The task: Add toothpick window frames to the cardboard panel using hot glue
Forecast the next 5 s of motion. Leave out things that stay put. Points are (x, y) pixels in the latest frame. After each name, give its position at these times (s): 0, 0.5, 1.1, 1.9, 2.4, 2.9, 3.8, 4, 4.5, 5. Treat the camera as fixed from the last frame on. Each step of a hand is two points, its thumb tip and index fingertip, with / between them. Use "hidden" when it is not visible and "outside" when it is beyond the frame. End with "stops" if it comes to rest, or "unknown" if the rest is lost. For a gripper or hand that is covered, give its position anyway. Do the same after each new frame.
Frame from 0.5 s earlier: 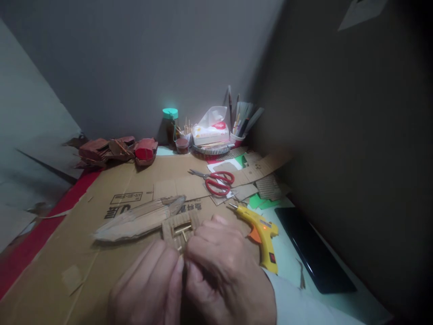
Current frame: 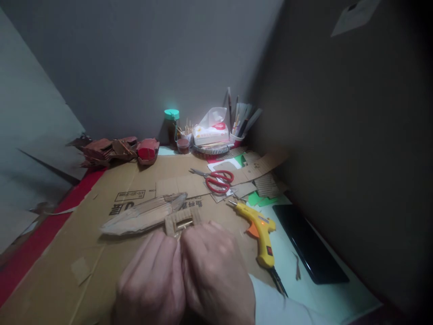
T-shaped toothpick piece: hidden (183, 257) (193, 255) (194, 257) (197, 249) (194, 252) (189, 258) (189, 263) (185, 260) (192, 268)
left hand: (170, 250)/(178, 276) (175, 267)/(198, 278) (184, 259)/(200, 262) (186, 251)/(186, 281) (190, 261)/(200, 267) unknown
right hand: (186, 249)/(183, 263) (187, 263)/(186, 264) (209, 256)/(205, 271) (205, 264)/(208, 273) (203, 273)/(206, 269) (214, 247)/(219, 260) (193, 256)/(188, 256) (194, 256)/(190, 260) (194, 257)/(197, 266) (195, 256)/(198, 262)

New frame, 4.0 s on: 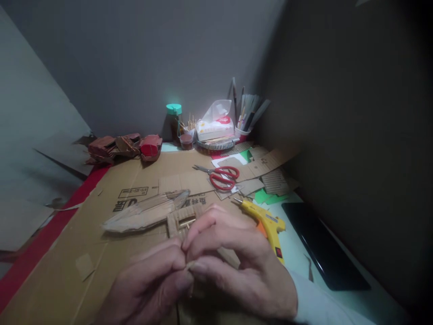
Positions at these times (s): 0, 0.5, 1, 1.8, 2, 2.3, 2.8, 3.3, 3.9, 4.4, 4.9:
T-shaped toothpick piece: (189, 266) (185, 262) (192, 271) (193, 263) (193, 258) (191, 258) (191, 260) (189, 261) (189, 248) (188, 253) (189, 252)
left hand: (188, 266)/(186, 293) (173, 260)/(163, 289) unknown
right hand: (193, 260)/(189, 264) (194, 259)/(197, 270) (196, 258)/(199, 265) (194, 245)/(197, 236) (194, 246)/(197, 248) (196, 245)/(197, 252) (196, 249)/(195, 256) (194, 253)/(193, 265) (196, 237)/(196, 246) (196, 242)/(198, 256) (196, 241)/(196, 252)

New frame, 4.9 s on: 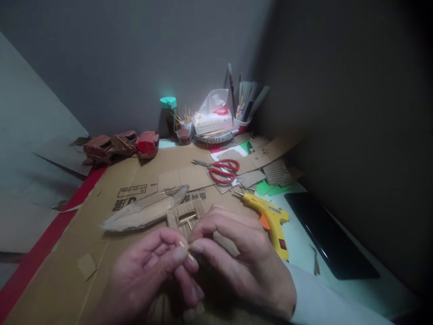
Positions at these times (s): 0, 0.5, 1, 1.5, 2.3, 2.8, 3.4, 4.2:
left hand: (191, 244)/(188, 261) (184, 236)/(187, 252) (185, 237)/(184, 244) (185, 237)/(188, 252) (185, 240)/(186, 256) (192, 247)/(185, 256) (193, 248)/(187, 262) (187, 243)/(183, 252)
right hand: (194, 238)/(194, 250) (195, 240)/(193, 248) (207, 223)/(200, 213) (194, 245)/(193, 260) (197, 240)/(190, 252) (191, 250)/(192, 258) (195, 253)/(195, 255) (194, 247)/(189, 244)

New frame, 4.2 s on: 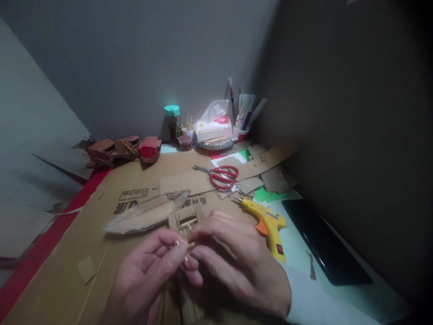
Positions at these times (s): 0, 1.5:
T-shaped toothpick piece: (186, 249) (189, 275)
left hand: (191, 243)/(187, 253) (195, 267)/(194, 282)
right hand: (198, 247)/(192, 245) (196, 274)/(200, 271)

